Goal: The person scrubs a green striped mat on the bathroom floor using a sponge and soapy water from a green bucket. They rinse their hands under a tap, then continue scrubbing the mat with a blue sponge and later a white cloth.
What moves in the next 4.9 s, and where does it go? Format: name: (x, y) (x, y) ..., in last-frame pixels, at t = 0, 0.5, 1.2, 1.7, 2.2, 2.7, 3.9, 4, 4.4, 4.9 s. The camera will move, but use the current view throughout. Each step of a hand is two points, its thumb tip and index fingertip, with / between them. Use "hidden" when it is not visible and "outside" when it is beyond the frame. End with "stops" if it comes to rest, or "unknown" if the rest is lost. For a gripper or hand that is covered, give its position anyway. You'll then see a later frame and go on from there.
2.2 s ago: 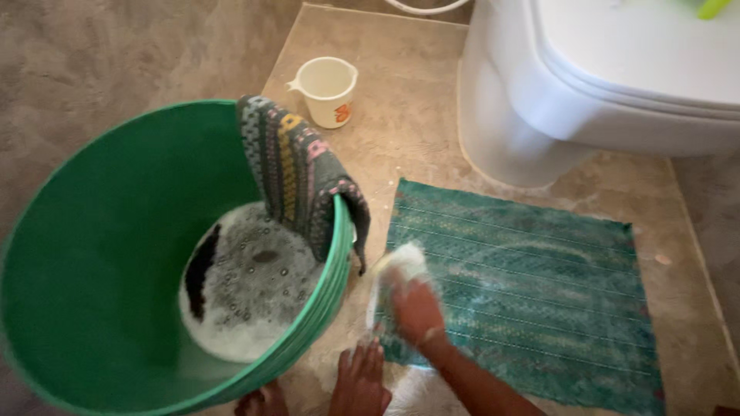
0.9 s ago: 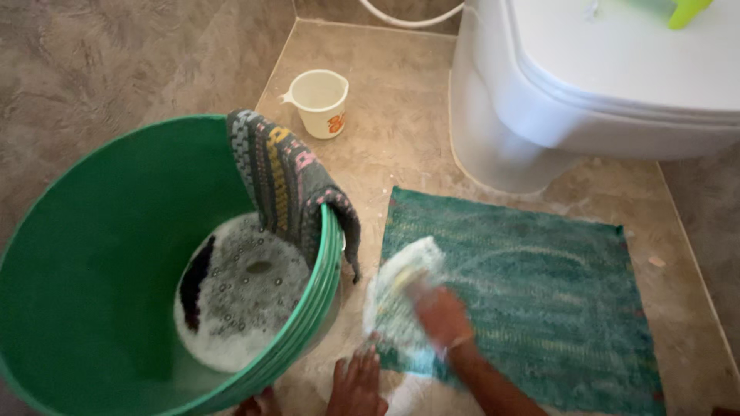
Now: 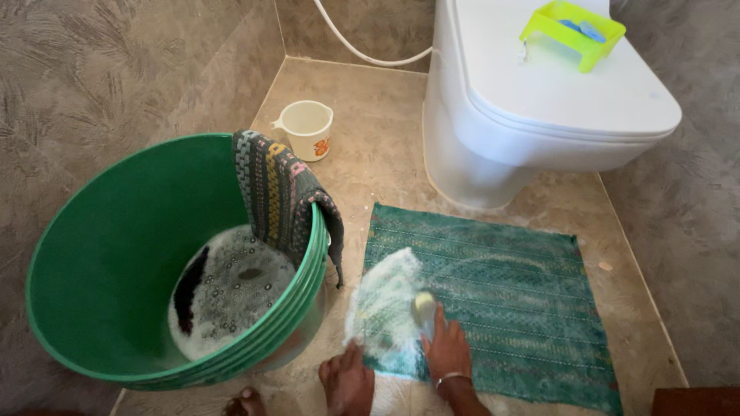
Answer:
scrub brush with pale yellow tip: (430, 324) (389, 344) (368, 374) (380, 367) (395, 376) (446, 341) (385, 248) (386, 242) (403, 216) (377, 271)
left hand: (366, 370)/(359, 345) (341, 349)/(334, 340) (337, 342)/(333, 342) (339, 346)/(333, 347) (349, 351)/(336, 344) (362, 366)/(348, 366) (387, 353)/(385, 337) (388, 354)/(386, 337) stops
right hand: (420, 334)/(441, 303) (388, 367)/(396, 329) (367, 395)/(376, 355) (376, 393)/(382, 355) (396, 400)/(400, 357) (434, 350)/(457, 325) (384, 263)/(378, 237) (383, 260)/(379, 235) (394, 227)/(398, 214) (387, 247)/(380, 225)

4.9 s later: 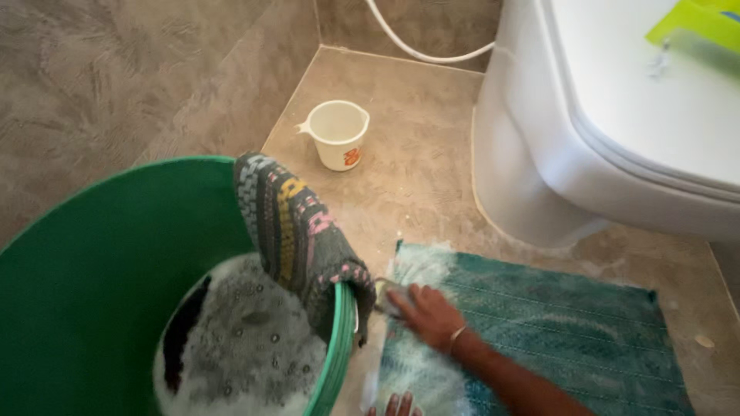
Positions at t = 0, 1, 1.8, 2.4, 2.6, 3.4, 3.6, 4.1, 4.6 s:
scrub brush with pale yellow tip: (405, 305) (408, 260) (428, 305) (471, 280) (445, 303) (469, 264) (484, 254) (411, 286) (451, 237)
left hand: (415, 404)/(413, 398) (408, 399)/(408, 384) (407, 409)/(409, 395) outside/(403, 391) (403, 412)/(404, 390) (406, 410)/(406, 387) (402, 410)/(405, 386) (402, 409)/(402, 387) (406, 408)/(405, 394)
right hand: (419, 277)/(413, 250) (428, 258)/(433, 231) (431, 293)/(431, 264) (450, 287)/(462, 261) (436, 312)/(439, 278) (468, 274)/(465, 249) (458, 271)/(458, 248) (431, 260)/(430, 241) (433, 244)/(449, 222)

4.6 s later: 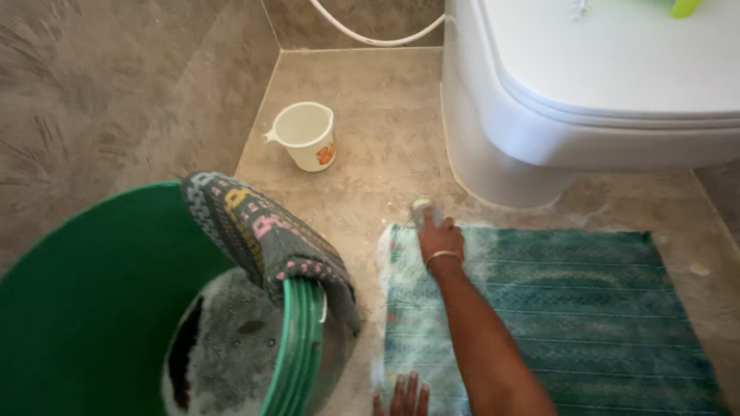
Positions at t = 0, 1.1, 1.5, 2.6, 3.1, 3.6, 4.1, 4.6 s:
scrub brush with pale yellow tip: (429, 225) outside outside outside outside outside (462, 396) (494, 406)
left hand: (421, 397)/(416, 384) outside/(402, 389) outside/(396, 386) (393, 387)/(363, 374) (388, 376)/(375, 377) (382, 363)/(377, 339) (424, 408)/(397, 371) (425, 407)/(389, 370)
right hand: (421, 234)/(433, 210) outside/(447, 389) (491, 388)/(523, 373) (551, 411)/outside (561, 410)/outside (537, 378)/(545, 385) (454, 392)/(466, 355) (493, 404)/(493, 362)

